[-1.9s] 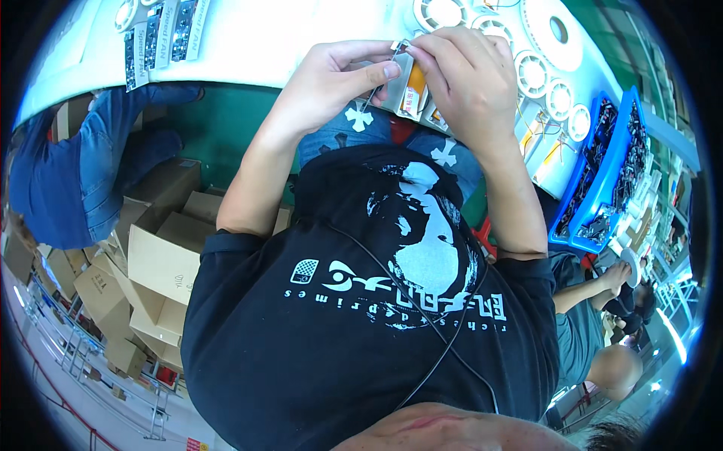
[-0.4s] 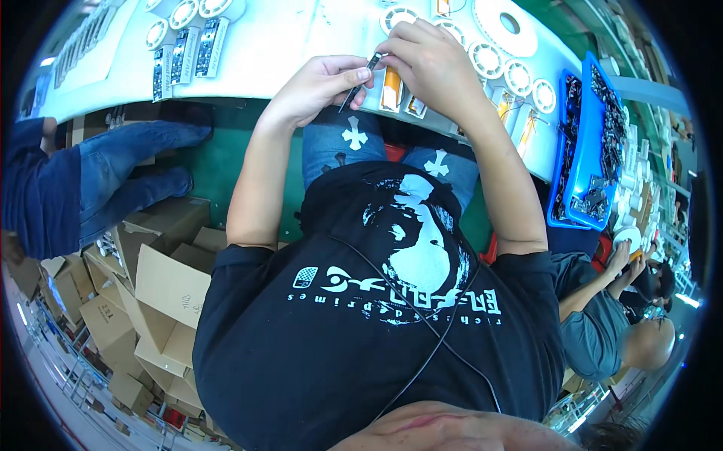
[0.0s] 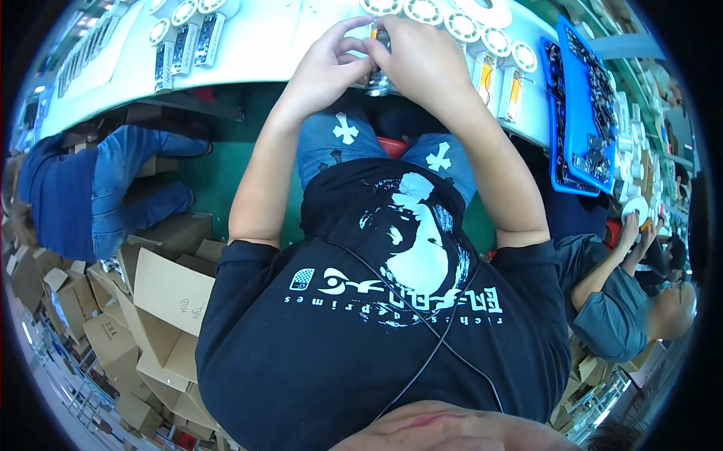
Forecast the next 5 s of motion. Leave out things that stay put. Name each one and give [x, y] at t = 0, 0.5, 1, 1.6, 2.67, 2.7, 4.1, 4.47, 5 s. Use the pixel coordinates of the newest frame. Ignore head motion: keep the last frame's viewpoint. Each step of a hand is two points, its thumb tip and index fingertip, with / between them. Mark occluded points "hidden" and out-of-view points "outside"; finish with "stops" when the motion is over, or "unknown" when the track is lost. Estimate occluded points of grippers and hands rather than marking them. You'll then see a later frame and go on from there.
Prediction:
white handheld fan with orange battery: [377, 37] [375, 29] [360, 36] [350, 34] [351, 39] [351, 41] [348, 38] [343, 34] [314, 23]
narrow black circuit board: [382, 47] [388, 43] [394, 40] [377, 52] [375, 57] [375, 57] [356, 61] [349, 59] [301, 43]
left hand: [376, 58]/[378, 33] [363, 29]/[373, 5] [365, 35]/[368, 11] [351, 44]/[349, 12] [336, 78]/[356, 36] [338, 77]/[357, 34] [350, 53]/[333, 2] [343, 48]/outside [303, 59]/[284, 25]
right hand: [375, 45]/[384, 31] [414, 39]/[422, 34] [392, 61]/[404, 53] [368, 67]/[394, 60] [367, 79]/[387, 64] [368, 76]/[387, 60] [376, 94]/[364, 52] [357, 91]/[353, 49] [404, 76]/[406, 58]

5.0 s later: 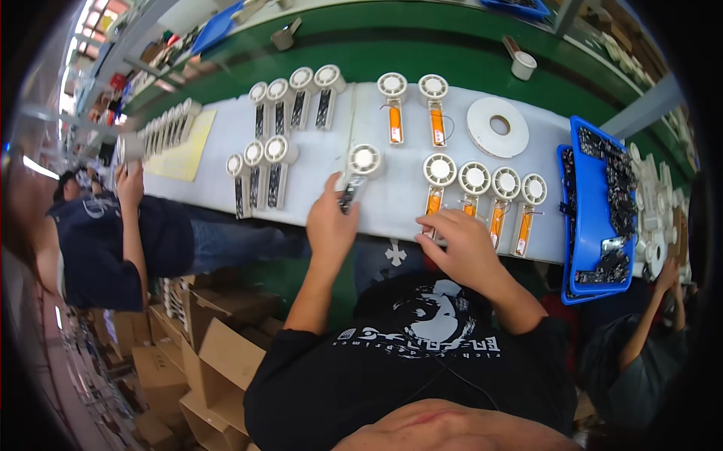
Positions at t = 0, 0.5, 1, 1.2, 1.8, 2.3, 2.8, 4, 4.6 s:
white handheld fan with orange battery: [358, 176] [299, 166] stops
narrow black circuit board: [349, 196] [294, 183] stops
bunch of black circuit boards: hidden hidden hidden hidden [620, 188] [619, 182] [624, 182] [490, 132] [490, 132]
narrow black circuit board: hidden hidden hidden hidden hidden hidden hidden [512, 109] [392, 134]
left hand: [353, 206]/[335, 175] [350, 181]/[338, 154] [414, 189]/[416, 157] [414, 189]/[415, 156] [424, 192]/[423, 161] [426, 194]/[426, 162] [430, 197]/[428, 163] [434, 191]/[429, 158] [395, 174]/[389, 155]
right hand: [423, 238]/[424, 221] [566, 233]/[569, 234] [602, 253]/[609, 236] [609, 245]/[618, 224] [613, 212]/[625, 163] [615, 205]/[625, 169] [633, 200]/[636, 176] [510, 107]/[508, 101] [413, 144]/[427, 145]

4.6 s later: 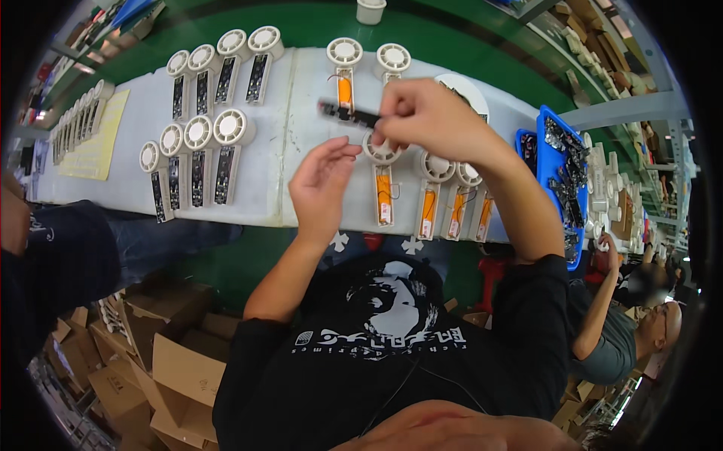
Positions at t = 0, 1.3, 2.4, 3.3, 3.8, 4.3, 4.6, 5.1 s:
narrow black circuit board: [351, 115] [375, 226] [352, 200] [352, 200] [352, 202] stops
left hand: [348, 162]/[340, 138] [389, 230]/[394, 216] [351, 184]/[366, 170] [352, 187]/[363, 170] [358, 192]/[365, 172] [361, 199]/[368, 184] [360, 200]/[369, 192] [362, 203]/[372, 191]
right hand: [378, 128]/[393, 130] [403, 184]/[405, 176] [376, 182]/[374, 171] [379, 188]/[371, 172] [380, 186]/[375, 172] [381, 190]/[374, 178] [379, 190]/[372, 180] [387, 186]/[377, 173]

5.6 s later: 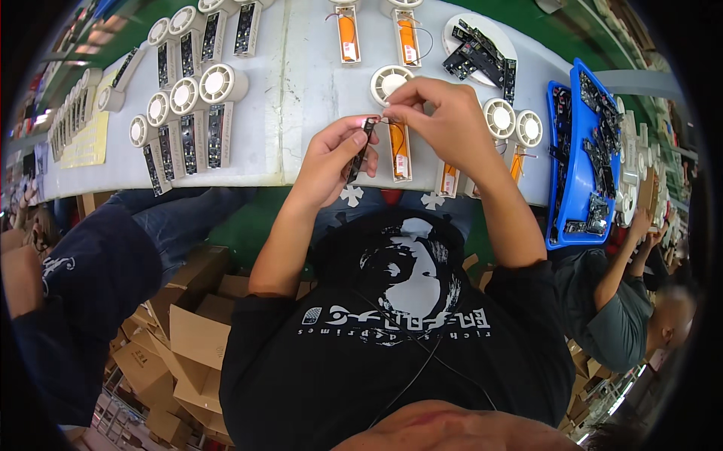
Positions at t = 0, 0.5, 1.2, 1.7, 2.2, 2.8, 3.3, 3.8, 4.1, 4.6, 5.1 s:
narrow black circuit board: [360, 150] [364, 148] [363, 160] [377, 166] [375, 116] [425, 137] [425, 142] [413, 154] [409, 156] [419, 152] [404, 147]
left hand: [364, 138]/[376, 125] [368, 133]/[377, 116] [372, 142]/[386, 130] [388, 170]/[392, 134] [365, 120]/[402, 51] [393, 118]/[417, 95] [391, 133]/[416, 107] [391, 129]/[410, 106] [392, 126]/[408, 106] [390, 116]/[414, 79] [396, 134]/[385, 68]
right hand: [394, 118]/[388, 103] [391, 126]/[389, 119] [389, 136]/[388, 127] [411, 155]/[393, 136] [420, 144]/[382, 135] [420, 150]/[436, 135] [401, 140]/[430, 137] [392, 157]/[421, 146] [388, 165]/[416, 147] [408, 166]/[426, 146] [392, 155]/[407, 135]

